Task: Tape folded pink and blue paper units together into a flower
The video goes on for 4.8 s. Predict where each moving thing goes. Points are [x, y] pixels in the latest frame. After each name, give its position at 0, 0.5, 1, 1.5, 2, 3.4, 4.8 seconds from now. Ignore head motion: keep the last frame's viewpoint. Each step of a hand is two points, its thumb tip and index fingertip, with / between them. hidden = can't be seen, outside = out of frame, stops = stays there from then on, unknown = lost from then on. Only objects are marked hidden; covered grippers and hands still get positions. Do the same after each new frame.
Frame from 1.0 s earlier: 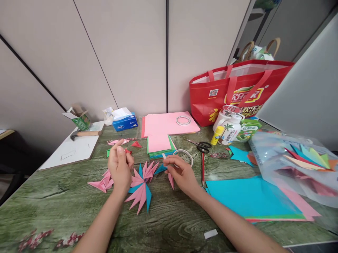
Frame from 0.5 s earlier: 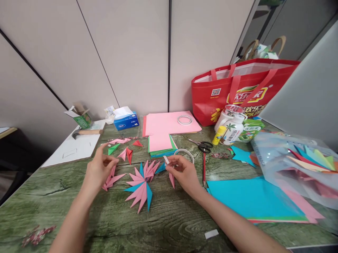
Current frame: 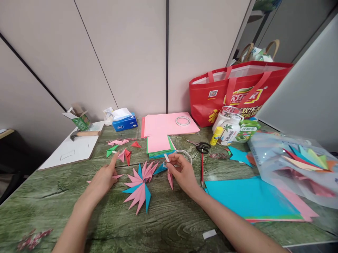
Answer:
folded pink paper unit: [116, 176] [153, 161] [158, 163] [155, 161] [160, 165] [166, 167] [168, 173]
short white tape strip: [167, 157] [169, 152] [166, 155] [165, 160] [164, 164] [165, 165] [157, 155]
left hand: [117, 175]/[119, 152] [153, 159]/[141, 141] [160, 163]/[145, 146] [156, 161]/[141, 146] [160, 165]/[149, 149] [165, 167]/[151, 151] [160, 170]/[155, 153]
right hand: [168, 164]/[169, 158] [166, 169]/[167, 160] [163, 171]/[165, 162] [169, 163]/[166, 160] [167, 169]/[167, 164] [166, 172]/[169, 159] [167, 166]/[168, 166]

